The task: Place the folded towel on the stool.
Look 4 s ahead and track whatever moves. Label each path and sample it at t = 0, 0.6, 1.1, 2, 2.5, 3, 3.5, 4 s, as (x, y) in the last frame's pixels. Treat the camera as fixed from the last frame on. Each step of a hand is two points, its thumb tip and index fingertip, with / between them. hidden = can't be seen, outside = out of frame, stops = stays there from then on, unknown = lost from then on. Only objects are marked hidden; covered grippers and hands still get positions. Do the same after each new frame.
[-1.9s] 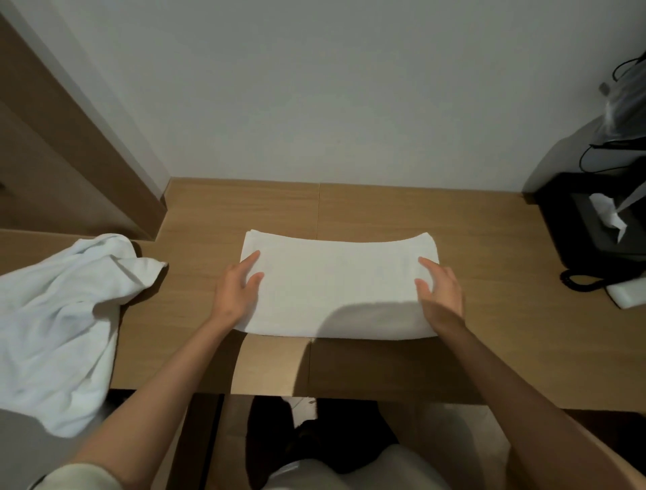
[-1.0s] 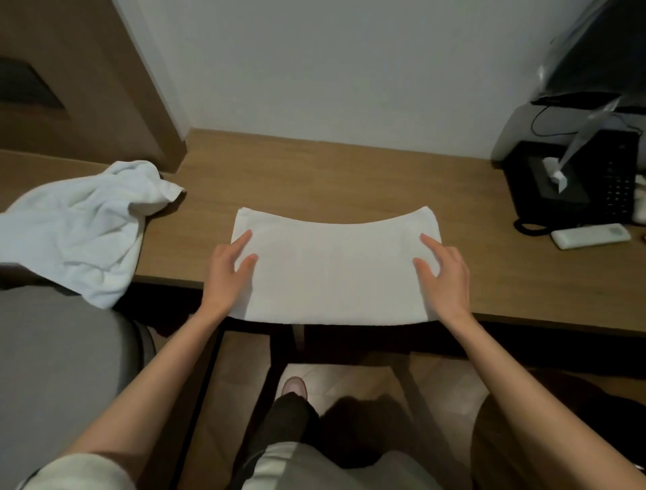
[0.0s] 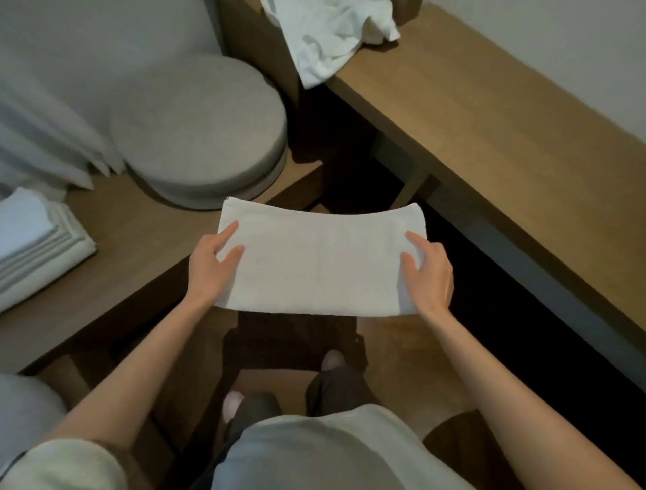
white hand towel: (321, 263) (117, 327) (1, 316) outside (0, 253) (3, 253) outside outside
left hand: (240, 243)/(233, 219) outside outside outside outside outside outside outside
right hand: (408, 250)/(410, 233) (159, 285)/(161, 267) (11, 252)/(10, 235) outside (13, 211)/(17, 197) (19, 219)/(23, 202) outside (14, 234)/(21, 220)

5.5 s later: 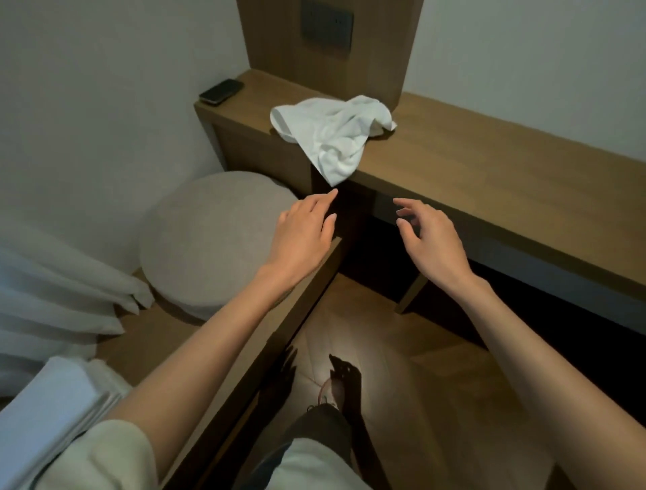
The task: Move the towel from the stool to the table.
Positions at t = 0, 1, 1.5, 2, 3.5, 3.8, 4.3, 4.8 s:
white towel with label: (333, 131) (338, 113) (338, 109) (365, 78) (558, 209) (558, 209) (539, 201) (551, 188)
left hand: (332, 213)/(332, 187) (337, 148)/(337, 127) (326, 114)/(332, 114) (391, 77)/(393, 74) (583, 191)/(577, 189) (484, 156)/(481, 150) (421, 162)/(412, 163) (450, 155)/(440, 153)
right hand: (399, 220)/(395, 200) (374, 126)/(365, 112) (376, 97)/(372, 97) (441, 50)/(440, 48) outside/(644, 176) (557, 159)/(544, 155) (459, 153)/(459, 152) (491, 159)/(484, 159)

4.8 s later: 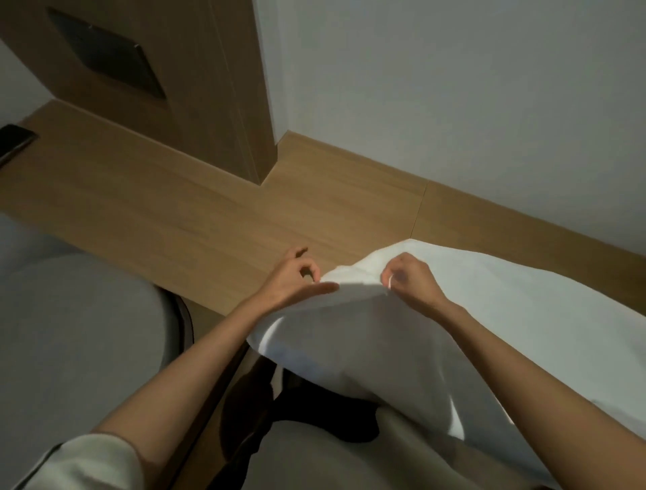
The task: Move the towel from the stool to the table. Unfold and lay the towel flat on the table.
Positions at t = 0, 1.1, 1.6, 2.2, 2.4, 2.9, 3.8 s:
white towel with label: (474, 349) (432, 320) (381, 261) (412, 267) (412, 267) (412, 267) (419, 272)
left hand: (331, 289)/(315, 286) (289, 222)/(292, 196) (300, 174)/(298, 155) (357, 213)/(345, 179) (357, 210)/(341, 177) (351, 197)/(334, 162) (462, 330)/(456, 297)
right hand: (395, 281)/(383, 289) (362, 215)/(358, 218) (354, 193)/(352, 172) (382, 232)/(413, 210) (383, 226)/(411, 200) (389, 233)/(420, 204) (544, 362)/(534, 339)

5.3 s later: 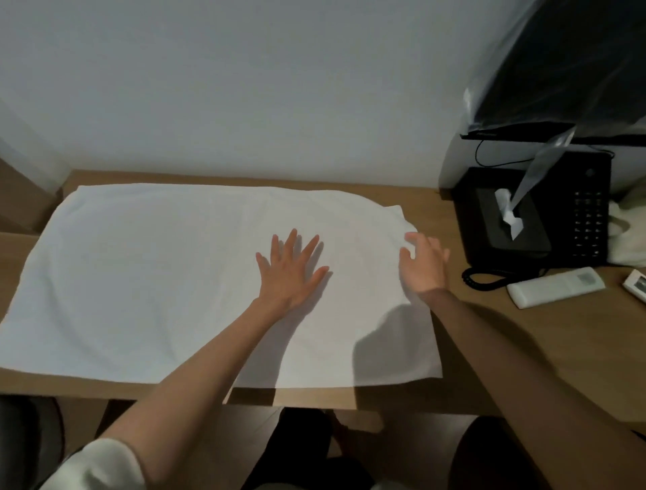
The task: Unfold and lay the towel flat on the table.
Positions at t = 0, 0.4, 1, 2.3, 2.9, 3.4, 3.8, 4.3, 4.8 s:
white towel with label: (227, 283) (234, 274) (243, 264) (239, 276) stops
left hand: (323, 264)/(313, 233) (339, 230)/(332, 204) (341, 234)/(341, 208) (329, 262)/(327, 237) (344, 321)/(340, 289) (307, 321)/(300, 287) (195, 308)/(181, 277) (90, 300)/(84, 274) (48, 317)/(26, 292)
right hand: (405, 248)/(405, 234) (405, 213)/(405, 208) (424, 199)/(428, 200) (383, 266)/(386, 245) (380, 318)/(388, 289) (375, 328)/(384, 293) (256, 323)/(259, 287) (151, 323)/(155, 292) (139, 326)/(148, 296)

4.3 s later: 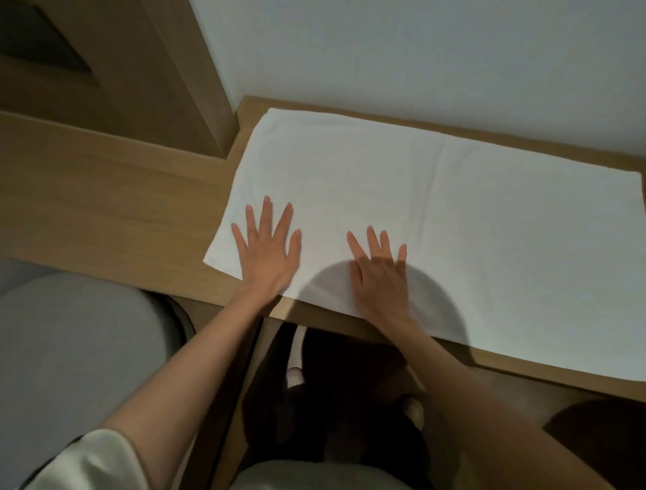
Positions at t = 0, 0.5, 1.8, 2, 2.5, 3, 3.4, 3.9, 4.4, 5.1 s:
white towel with label: (429, 232) (429, 232) (429, 232) (429, 232) (429, 232) (429, 232) (364, 231) (345, 223) (407, 256) (471, 232)
left hand: (297, 232)/(287, 204) (251, 243)/(228, 215) (310, 141)/(301, 116) (305, 138)/(294, 116) (274, 140)/(270, 120) (223, 197)/(208, 199) (224, 230)/(210, 233) (147, 203)/(148, 211) (237, 216)/(235, 214) (557, 271)/(565, 276)
right hand: (353, 264)/(353, 234) (345, 265)/(348, 236) (394, 175)/(415, 150) (385, 174)/(400, 148) (348, 142)/(348, 127) (266, 124)/(252, 122) (269, 143)/(261, 136) (241, 85)/(234, 84) (319, 75)/(331, 76) (567, 117)/(564, 80)

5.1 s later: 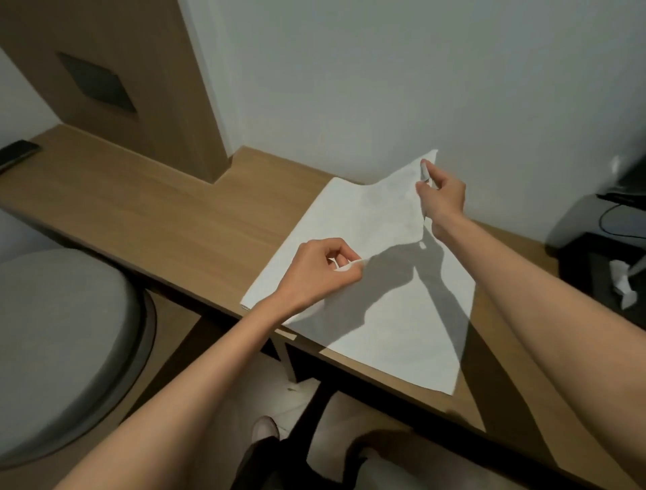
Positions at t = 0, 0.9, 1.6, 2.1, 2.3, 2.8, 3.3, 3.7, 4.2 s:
white towel with label: (368, 263) (377, 278) (384, 280) (391, 281) (393, 282) (389, 284) (387, 283) (380, 281) (375, 267)
left hand: (360, 268)/(360, 269) (463, 379)/(457, 360) (460, 381)/(460, 376) (459, 378)/(466, 374) (458, 382)/(464, 379) (469, 391)/(469, 385) (489, 395)/(465, 387) (471, 394)/(451, 387) (401, 364)/(396, 357)
right hand: (420, 186)/(422, 163) (472, 262)/(474, 244) (481, 263)/(483, 236) (490, 258)/(489, 237) (494, 260)/(496, 239) (498, 274)/(499, 251) (499, 262)/(488, 244) (492, 255)/(488, 245) (490, 253)/(482, 248)

